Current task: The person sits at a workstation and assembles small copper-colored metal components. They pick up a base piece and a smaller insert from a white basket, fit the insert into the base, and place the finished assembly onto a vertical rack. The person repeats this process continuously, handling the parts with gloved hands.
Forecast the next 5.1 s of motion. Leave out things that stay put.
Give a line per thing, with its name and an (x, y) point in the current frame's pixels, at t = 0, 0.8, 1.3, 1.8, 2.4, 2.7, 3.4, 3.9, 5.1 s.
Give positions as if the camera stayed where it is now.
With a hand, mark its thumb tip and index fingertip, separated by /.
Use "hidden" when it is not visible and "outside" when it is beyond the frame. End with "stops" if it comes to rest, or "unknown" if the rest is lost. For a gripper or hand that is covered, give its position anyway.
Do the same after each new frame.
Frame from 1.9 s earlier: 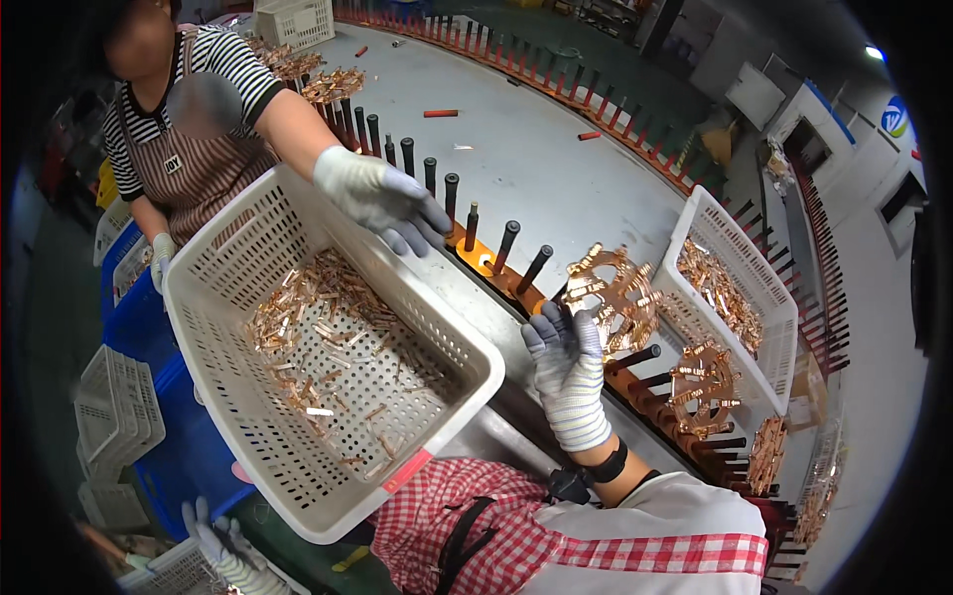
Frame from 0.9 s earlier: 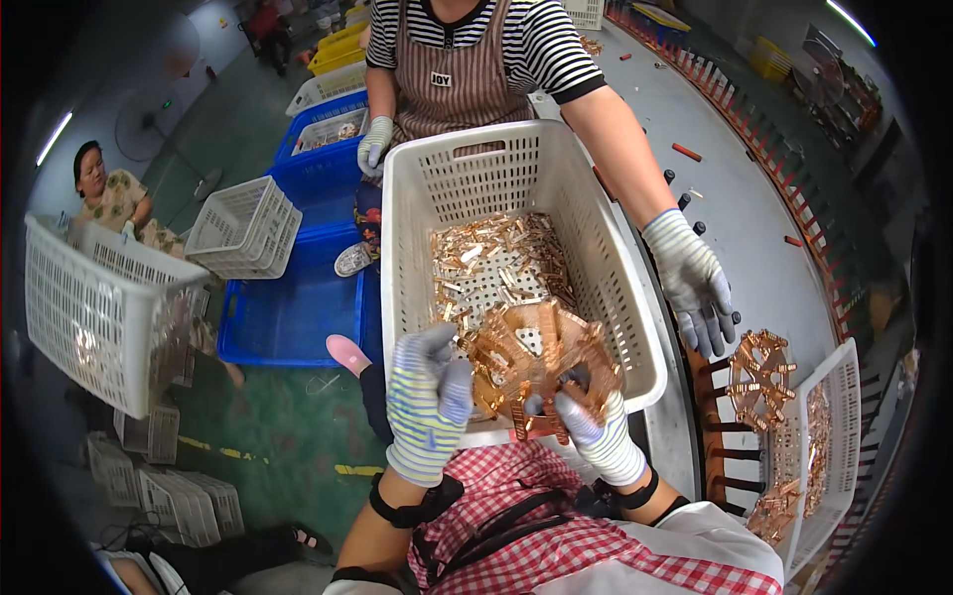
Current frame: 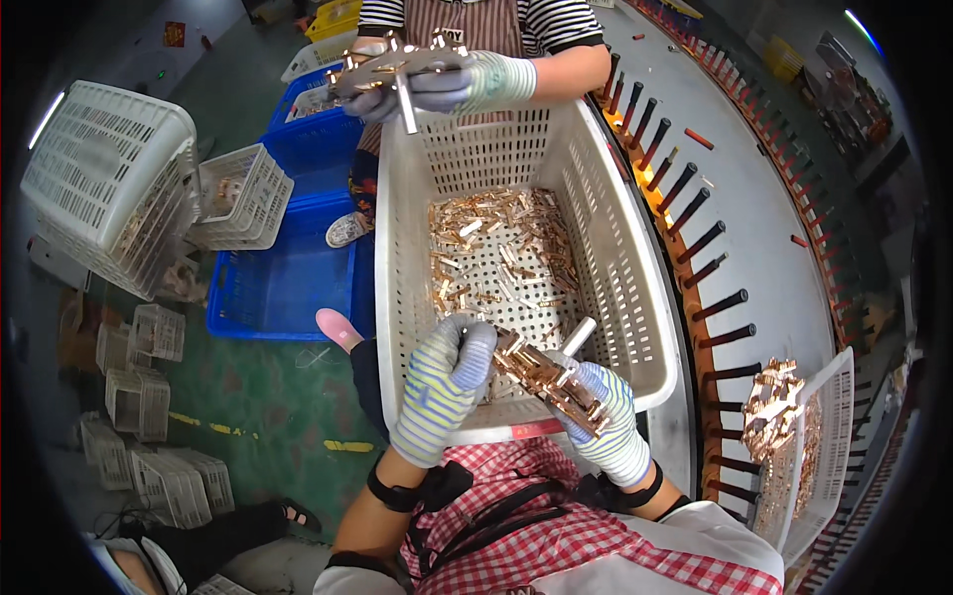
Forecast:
round copper-colored fixture disc with clips: (548, 381) (562, 505) (576, 510) (657, 526) outside outside outside outside outside
left hand: (487, 331)/(485, 336) (528, 482)/(517, 476) (565, 522)/(561, 517) (544, 589)/(542, 568) outside outside outside outside outside
right hand: (550, 403)/(551, 360) (574, 511)/(567, 479) (581, 523)/(585, 491) (624, 551)/(636, 529) outside outside outside outside outside

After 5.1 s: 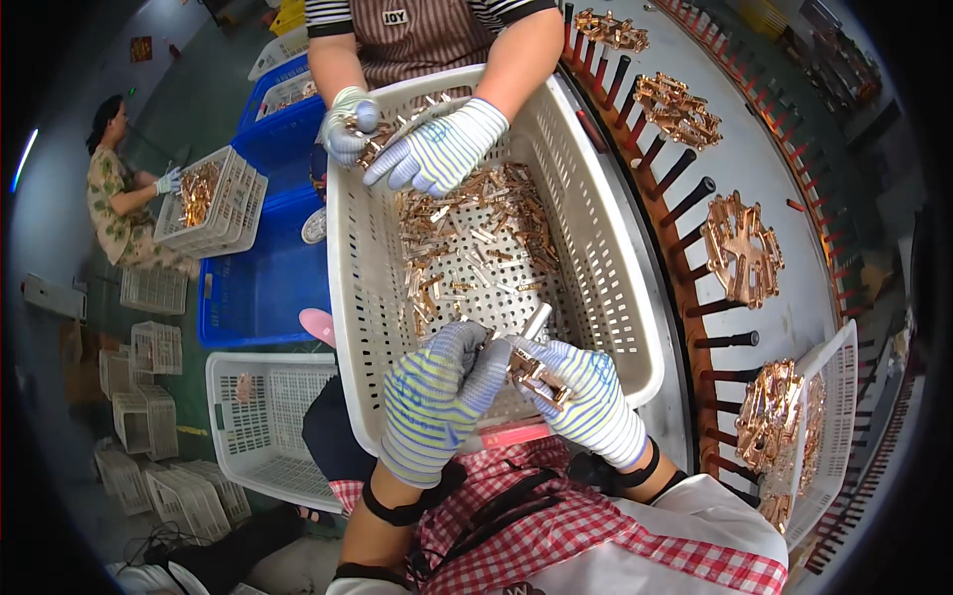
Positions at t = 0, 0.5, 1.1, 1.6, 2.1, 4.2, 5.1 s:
round copper-colored fixture disc with clips: (533, 375) (586, 469) (631, 442) (622, 439) (618, 436) (730, 588) hidden
left hand: (498, 351)/(477, 342) (551, 478)/(516, 464) (595, 441)/(559, 430) (586, 432)/(552, 424) (578, 423)/(543, 419) outside outside
right hand: (518, 386)/(509, 344) (566, 473)/(577, 434) (595, 463)/(613, 429) (592, 460)/(590, 420) (599, 455)/(589, 405) outside/(785, 569) unknown

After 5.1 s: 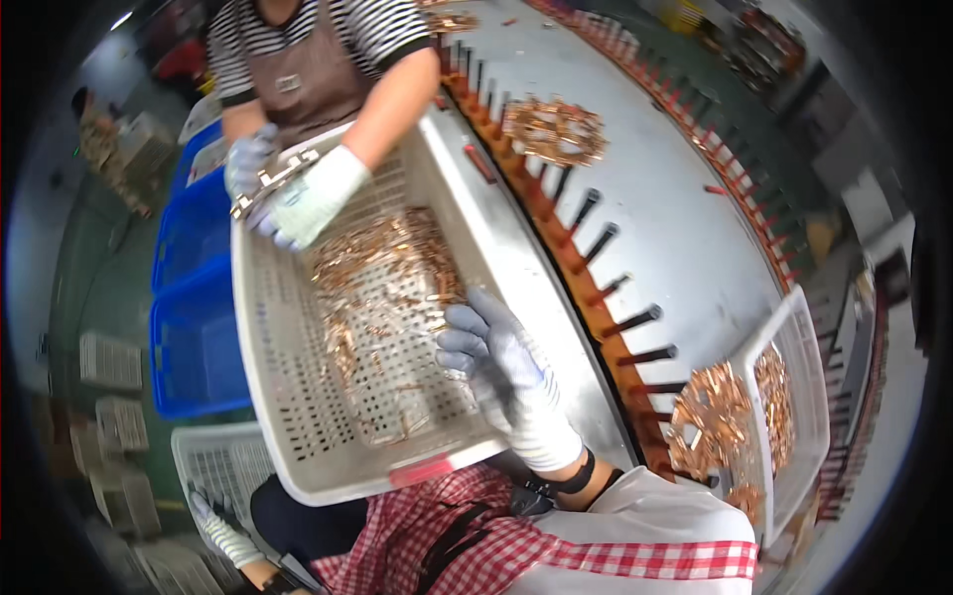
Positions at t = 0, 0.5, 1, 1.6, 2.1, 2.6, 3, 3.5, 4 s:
round copper-colored fixture disc with clips: (710, 416) (737, 407) (694, 371) (448, 532) outside outside outside hidden hidden
left hand: (202, 504)/(204, 496) (407, 466)/(388, 415) (538, 521)/(513, 460) (412, 513)/(388, 481) (396, 569)/(407, 562) outside outside outside unknown
right hand: (515, 350)/(487, 309) (690, 420)/(681, 388) (670, 407)/(723, 371) (494, 522)/(490, 513) (510, 568)/(498, 544) outside outside outside outside

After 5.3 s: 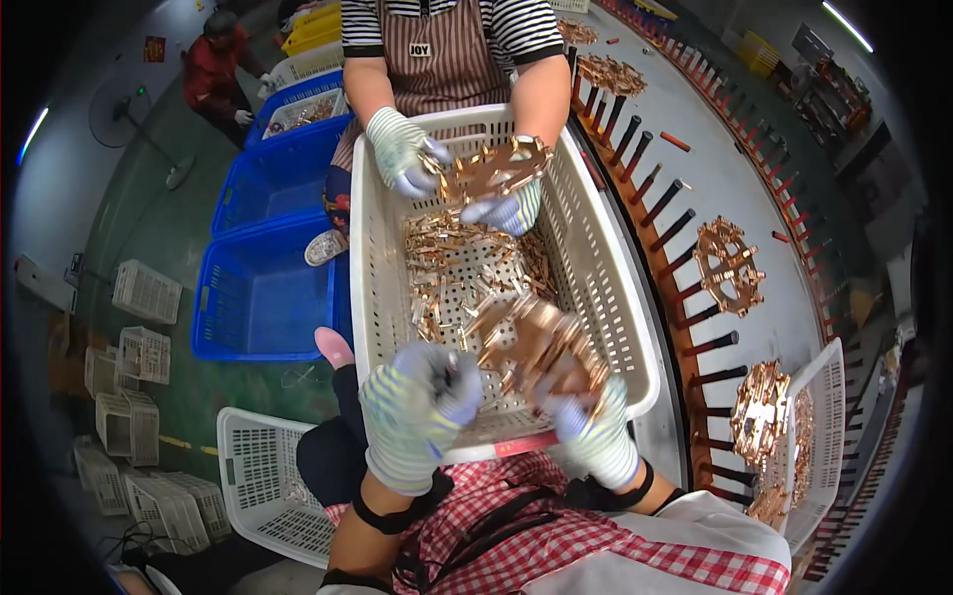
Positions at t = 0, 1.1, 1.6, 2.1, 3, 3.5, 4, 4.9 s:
round copper-colored fixture disc with clips: (539, 354) (612, 503) (627, 573) outside outside outside hidden hidden
round copper-colored fixture disc with clips: hidden outside outside outside (717, 576) outside outside outside
left hand: (457, 361)/(444, 355) (538, 577)/(525, 575) outside outside outside outside outside unknown
right hand: (543, 394)/(541, 369) (604, 543)/(600, 531) outside/(610, 586) outside/(704, 590) outside outside outside outside

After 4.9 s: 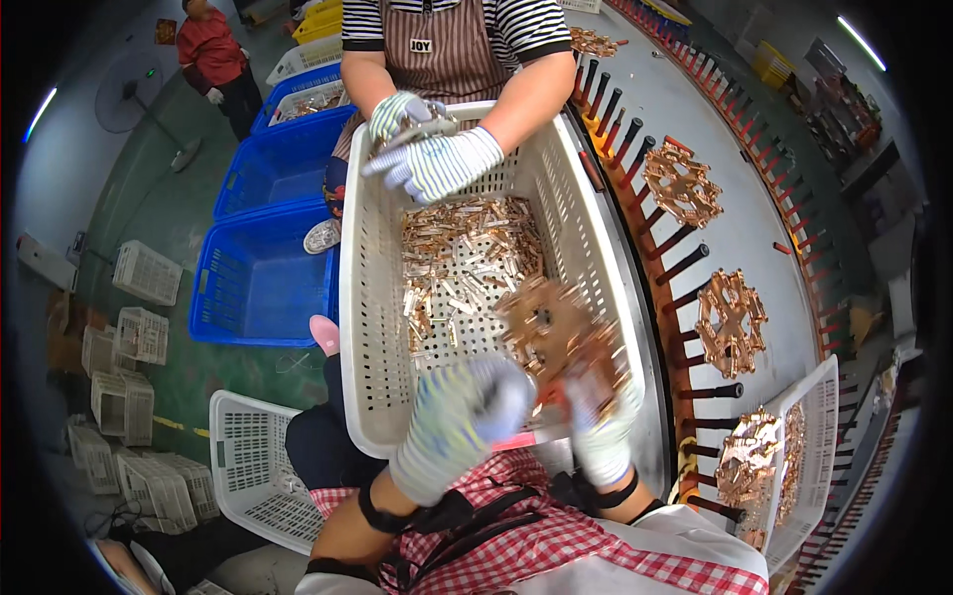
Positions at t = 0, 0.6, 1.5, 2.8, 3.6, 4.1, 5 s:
round copper-colored fixture disc with clips: (563, 348) (555, 490) (590, 583) outside outside hidden hidden
left hand: (518, 392)/(518, 388) (504, 461)/(490, 462) outside outside outside unknown
right hand: (563, 382)/(574, 351) (557, 497)/(566, 475) outside/(610, 588) outside outside outside unknown

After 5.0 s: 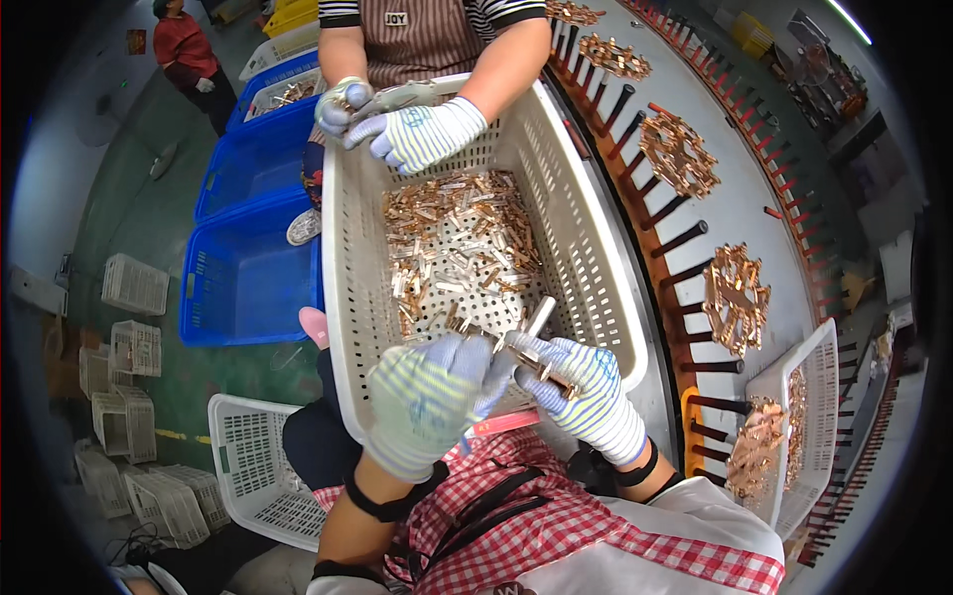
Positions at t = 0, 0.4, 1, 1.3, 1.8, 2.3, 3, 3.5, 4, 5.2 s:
round copper-colored fixture disc with clips: (514, 354) (502, 444) hidden hidden hidden hidden hidden hidden hidden hidden
round copper-colored fixture disc with clips: (756, 449) (756, 449) (739, 403) (756, 401) (540, 556) (547, 565) outside outside outside outside
left hand: (495, 371)/(477, 361) (434, 441)/(431, 416) (292, 484)/(286, 470) (297, 515)/(292, 493) (464, 518)/(465, 503) (462, 579)/(464, 565) outside outside outside outside
right hand: (530, 378)/(517, 342) (557, 481)/(549, 412) (724, 428)/(722, 408) (706, 432)/(719, 404) (525, 525)/(533, 511) (537, 556)/(543, 544) outside outside outside outside

